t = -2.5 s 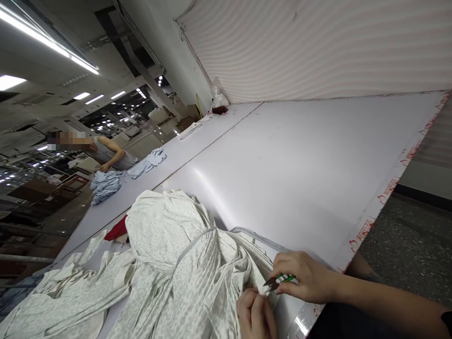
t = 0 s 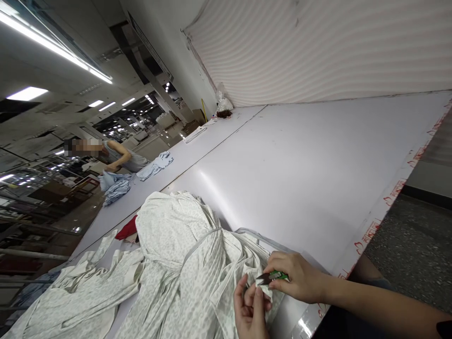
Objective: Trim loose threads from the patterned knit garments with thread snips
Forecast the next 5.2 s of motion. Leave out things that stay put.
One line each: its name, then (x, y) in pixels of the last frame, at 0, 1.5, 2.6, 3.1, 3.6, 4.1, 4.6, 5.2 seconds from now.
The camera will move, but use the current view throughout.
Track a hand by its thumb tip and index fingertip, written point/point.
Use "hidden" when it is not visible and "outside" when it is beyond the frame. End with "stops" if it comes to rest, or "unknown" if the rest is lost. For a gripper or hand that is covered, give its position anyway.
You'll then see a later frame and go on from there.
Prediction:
green thread snips: (273, 276) (284, 261) (283, 271) (283, 275) (280, 275) (277, 269) (271, 275) (279, 263)
left hand: (255, 286)/(244, 278) (267, 289)/(272, 291) (261, 296)/(266, 297) (262, 293)/(270, 297) (263, 293)/(268, 297) (255, 286)/(241, 279) (260, 286)/(240, 278) (237, 290)/(230, 295)
right hand: (270, 283)/(263, 277) (276, 266)/(274, 266) (276, 280)/(271, 281) (277, 284)/(271, 282) (275, 282)/(269, 282) (269, 274)/(264, 275) (269, 279)/(263, 277) (274, 268)/(270, 268)

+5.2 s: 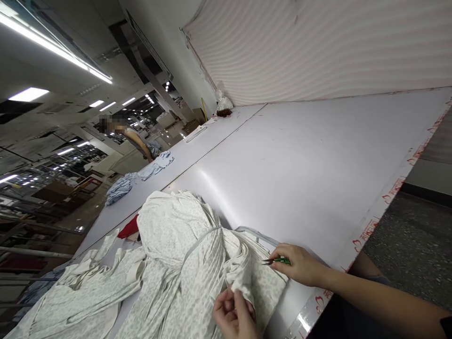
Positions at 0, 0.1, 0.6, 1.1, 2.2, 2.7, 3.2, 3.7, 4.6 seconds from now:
green thread snips: (277, 261) (280, 263) (283, 267) (281, 274) (280, 269) (272, 271) (275, 267) (279, 258) (274, 265)
left hand: (235, 287)/(229, 292) (240, 292)/(237, 295) (265, 291)/(271, 284) (262, 291)/(269, 289) (262, 288)/(265, 292) (252, 281)/(241, 276) (255, 280)/(243, 274) (267, 283)/(266, 279) (256, 290)/(265, 284)
right hand: (272, 266)/(268, 266) (275, 270)/(272, 266) (278, 275)/(273, 273) (277, 281)/(271, 278) (275, 277)/(269, 274) (268, 278)/(262, 274) (269, 272)/(264, 273) (272, 261)/(269, 262) (276, 273)/(270, 268)

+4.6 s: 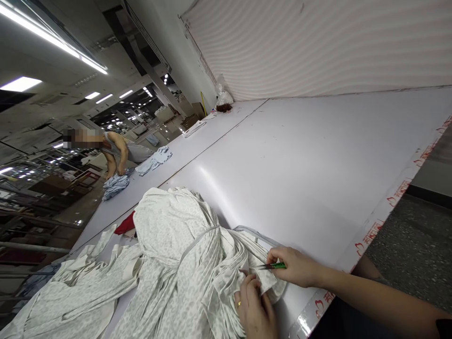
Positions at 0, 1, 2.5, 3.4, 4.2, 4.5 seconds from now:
green thread snips: (273, 266) (272, 277) (279, 267) (274, 270) (266, 276) (272, 268)
left hand: (255, 292)/(264, 286) (258, 288)/(257, 289) (255, 287)/(263, 294) (256, 284)/(256, 293) (253, 284)/(240, 277) (252, 284)/(240, 279)
right hand: (275, 275)/(269, 270) (268, 294)/(261, 282) (271, 278)/(266, 278) (269, 281)/(262, 274) (265, 281)/(258, 274) (269, 269)/(265, 269)

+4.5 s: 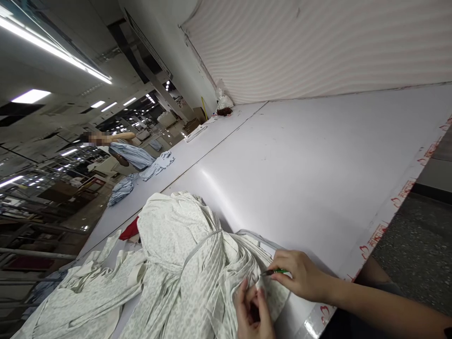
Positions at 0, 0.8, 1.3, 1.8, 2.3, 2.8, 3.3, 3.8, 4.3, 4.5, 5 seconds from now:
green thread snips: (275, 272) (287, 273) (289, 277) (287, 278) (284, 271) (279, 270) (276, 272) (282, 262) (274, 263) (282, 271) (281, 279)
left hand: (255, 289)/(243, 284) (269, 295)/(278, 293) (265, 294)/(275, 298) (265, 294)/(274, 299) (263, 289)/(263, 296) (264, 286)/(248, 279) (264, 285)/(246, 275) (250, 286)/(244, 283) (236, 294)/(237, 296) (262, 296)/(258, 289) (257, 291)/(261, 288)
right hand: (272, 274)/(268, 273) (282, 284)/(276, 281) (285, 285)/(276, 282) (284, 286)/(276, 281) (279, 280)/(272, 279) (275, 277)/(269, 276) (275, 276)/(270, 274) (274, 266)/(271, 268) (277, 269)/(272, 265) (280, 278)/(277, 274) (281, 290)/(276, 284)

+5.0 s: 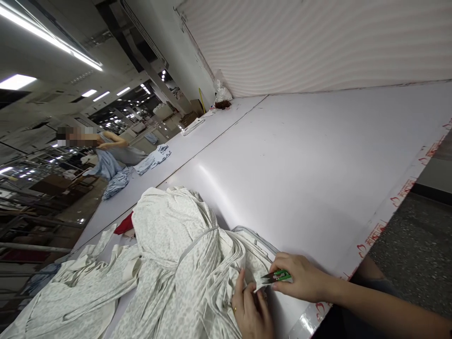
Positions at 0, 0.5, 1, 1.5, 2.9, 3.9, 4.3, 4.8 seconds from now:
green thread snips: (277, 276) (277, 276) (275, 265) (280, 267) (268, 269) (267, 269) (269, 271) (272, 259)
left hand: (253, 287)/(257, 285) (253, 289)/(257, 285) (259, 286)/(265, 282) (257, 287)/(262, 289) (252, 284)/(236, 276) (250, 283)/(233, 270) (250, 281)/(236, 272) (267, 276)/(265, 269)
right hand: (277, 287)/(272, 281) (271, 279)/(268, 282) (267, 272)/(267, 268) (273, 275)/(268, 275) (265, 274)/(261, 273) (264, 273)/(258, 272) (265, 272)/(261, 271) (273, 265)/(267, 262)

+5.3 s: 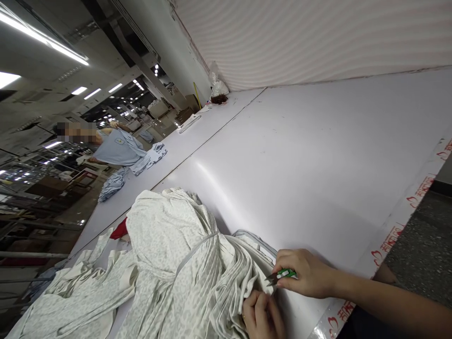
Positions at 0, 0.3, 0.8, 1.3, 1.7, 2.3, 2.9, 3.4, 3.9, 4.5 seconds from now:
green thread snips: (282, 275) (281, 278) (283, 274) (278, 268) (271, 278) (276, 271) (268, 258) (271, 270) (275, 281) (272, 280)
left hand: (262, 295)/(269, 296) (261, 295)/(267, 296) (259, 295)/(266, 297) (257, 289)/(250, 288) (253, 291)/(243, 280) (246, 292)/(244, 284) (250, 296)/(250, 295) (255, 299)/(261, 303) (258, 298)/(261, 309) (252, 301)/(255, 303)
right hand: (279, 287)/(271, 281) (278, 285)/(271, 281) (277, 281)/(272, 281) (273, 277)/(268, 277) (268, 283)/(262, 281) (269, 275)/(265, 276) (274, 268)/(264, 259) (277, 275)/(268, 274) (270, 287)/(265, 288) (267, 287)/(263, 288)

